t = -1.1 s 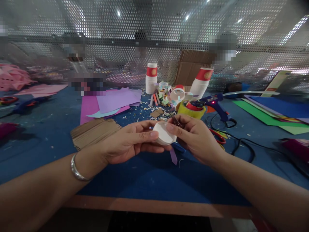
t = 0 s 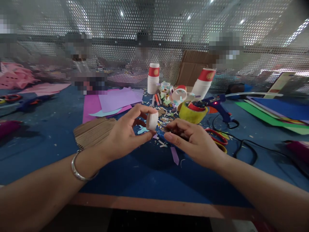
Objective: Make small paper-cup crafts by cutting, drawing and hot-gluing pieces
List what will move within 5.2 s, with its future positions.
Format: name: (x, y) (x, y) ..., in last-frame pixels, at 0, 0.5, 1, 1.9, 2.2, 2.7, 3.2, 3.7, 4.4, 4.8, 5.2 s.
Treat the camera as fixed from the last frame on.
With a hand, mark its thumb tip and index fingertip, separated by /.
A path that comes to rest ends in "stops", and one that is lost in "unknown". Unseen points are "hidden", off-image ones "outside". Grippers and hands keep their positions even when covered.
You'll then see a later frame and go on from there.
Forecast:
white paper cup base: (152, 121) (153, 123) (153, 124) (153, 126) (153, 126) (152, 126) (154, 127) stops
left hand: (157, 131)/(157, 113) (155, 133)/(161, 117) (156, 134)/(162, 118) (158, 136)/(159, 120) (155, 136)/(159, 120) (152, 135)/(160, 119) (152, 137)/(163, 121) (150, 136)/(163, 124) (150, 137)/(162, 125) (152, 138)/(162, 124) (153, 138)/(162, 125)
right hand: (163, 135)/(164, 134) (161, 139)/(168, 142) (161, 136)/(168, 142) (161, 138)/(169, 145) (162, 138)/(169, 144) (162, 138)/(170, 145) (166, 132)/(175, 142) (165, 133)/(177, 143) stops

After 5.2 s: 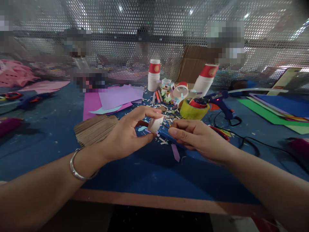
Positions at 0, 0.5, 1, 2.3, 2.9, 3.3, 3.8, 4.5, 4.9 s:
white paper cup base: (155, 125) (155, 126) (154, 125) (155, 147) (155, 132) (157, 132) (158, 137) (157, 140) (156, 140)
small metal snips: (176, 128) (176, 128) (177, 126) (174, 133) (173, 131) (171, 132) (174, 137) (173, 135) (172, 133)
left hand: (153, 135)/(162, 121) (151, 135)/(163, 122) (156, 133)/(162, 119) (167, 148)/(161, 152) (161, 134)/(158, 137) (164, 136)/(163, 137) (164, 142)/(159, 146) (167, 141)/(154, 148) (166, 140)/(158, 146)
right hand: (167, 128)/(179, 139) (166, 130)/(179, 140) (168, 127)/(180, 138) (162, 144)/(169, 145) (164, 137)/(168, 137) (164, 138)/(171, 140) (164, 143)/(174, 145) (164, 139)/(177, 146) (165, 133)/(180, 144)

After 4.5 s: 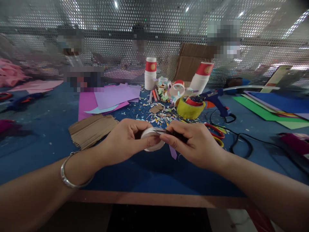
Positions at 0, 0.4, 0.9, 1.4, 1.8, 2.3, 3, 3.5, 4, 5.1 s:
white paper cup base: (154, 139) (152, 139) (149, 133) (154, 139) (159, 127) (155, 129) (157, 135) (148, 122) stops
small metal snips: (169, 133) (168, 131) (170, 130) (172, 128) (176, 115) (173, 118) (175, 126) (169, 128) (167, 133) (167, 134)
left hand: (163, 140)/(151, 147) (162, 139)/(155, 145) (161, 136)/(156, 136) (163, 147)/(158, 147) (164, 142)/(161, 124) (162, 148)/(160, 120) (165, 155)/(162, 127) (157, 136)/(152, 116) (157, 134)/(152, 116) (153, 135)/(152, 117)
right hand: (160, 138)/(173, 144) (161, 132)/(176, 142) (166, 119)/(170, 130) (160, 132)/(165, 135) (167, 121)/(171, 127) (165, 126)/(167, 126) (160, 134)/(166, 134) (161, 129)/(166, 138) (157, 137)/(167, 145) (158, 135)/(169, 146)

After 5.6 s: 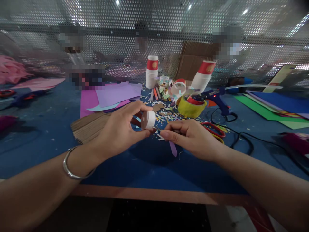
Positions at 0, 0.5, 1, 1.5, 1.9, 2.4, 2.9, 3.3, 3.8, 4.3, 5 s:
white paper cup base: (148, 120) (151, 123) (150, 123) (151, 125) (151, 125) (151, 124) (151, 139) (150, 146) (153, 151) (152, 129) (154, 135)
small metal snips: (169, 131) (171, 127) (170, 127) (170, 129) (170, 129) (173, 123) (170, 130) (170, 136) (175, 134) (168, 126) (169, 135)
left hand: (151, 130)/(153, 113) (151, 133)/(156, 115) (147, 130)/(159, 117) (148, 132)/(158, 119) (148, 131)/(159, 119) (156, 132)/(158, 118) (158, 140)/(157, 143) (158, 147)/(154, 152) (163, 151)/(159, 154) (162, 133)/(156, 135) (162, 138)/(154, 145)
right hand: (159, 132)/(168, 143) (162, 128)/(174, 141) (161, 129)/(173, 143) (160, 132)/(173, 144) (161, 132)/(173, 144) (163, 128)/(173, 136) (159, 137)/(164, 138) (156, 145)/(164, 147) (161, 147)/(172, 149) (161, 132)/(164, 131) (159, 142)/(168, 142)

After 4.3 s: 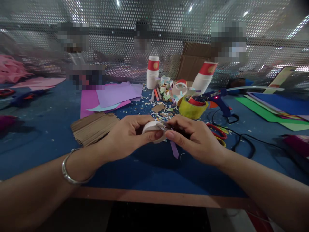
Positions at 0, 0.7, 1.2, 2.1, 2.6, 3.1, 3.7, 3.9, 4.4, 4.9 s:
white paper cup base: (154, 130) (156, 137) (155, 139) (152, 141) (154, 138) (153, 140) (153, 140) (154, 140) (152, 142) (149, 136)
small metal snips: (170, 127) (172, 137) (171, 135) (168, 133) (170, 131) (172, 131) (174, 128) (175, 128) (175, 136) (187, 113)
left hand: (164, 135)/(158, 137) (165, 140)/(156, 146) (167, 143)/(159, 150) (162, 145)/(154, 148) (162, 142)/(152, 146) (164, 142)/(157, 147) (163, 144)/(159, 145) (164, 142)/(161, 144) (166, 143)/(160, 146) (161, 134)/(156, 138)
right hand: (164, 134)/(166, 133) (161, 144)/(170, 144) (163, 142)/(172, 145) (161, 137)/(170, 146) (162, 136)/(171, 145) (163, 133)/(177, 145) (161, 134)/(169, 137) (161, 136)/(166, 138) (166, 143)/(169, 144) (178, 118)/(182, 119)

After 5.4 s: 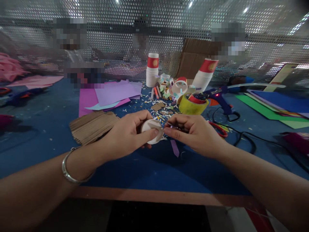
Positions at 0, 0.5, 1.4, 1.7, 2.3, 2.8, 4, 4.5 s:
white paper cup base: (152, 131) (165, 136) (153, 124) (152, 122) (153, 124) (152, 126) (152, 138) (152, 136)
left hand: (162, 132)/(154, 131) (173, 136)/(165, 135) (150, 136)/(160, 115) (154, 133)/(159, 115) (151, 133)/(165, 119) (150, 133)/(166, 120) (161, 135)/(157, 139) (165, 137)/(158, 142)
right hand: (162, 132)/(167, 134) (167, 132)/(173, 134) (166, 126)/(171, 134) (166, 125)/(174, 137) (164, 130)/(176, 141) (164, 133)/(179, 143) (160, 137)/(163, 138) (161, 138)/(167, 141)

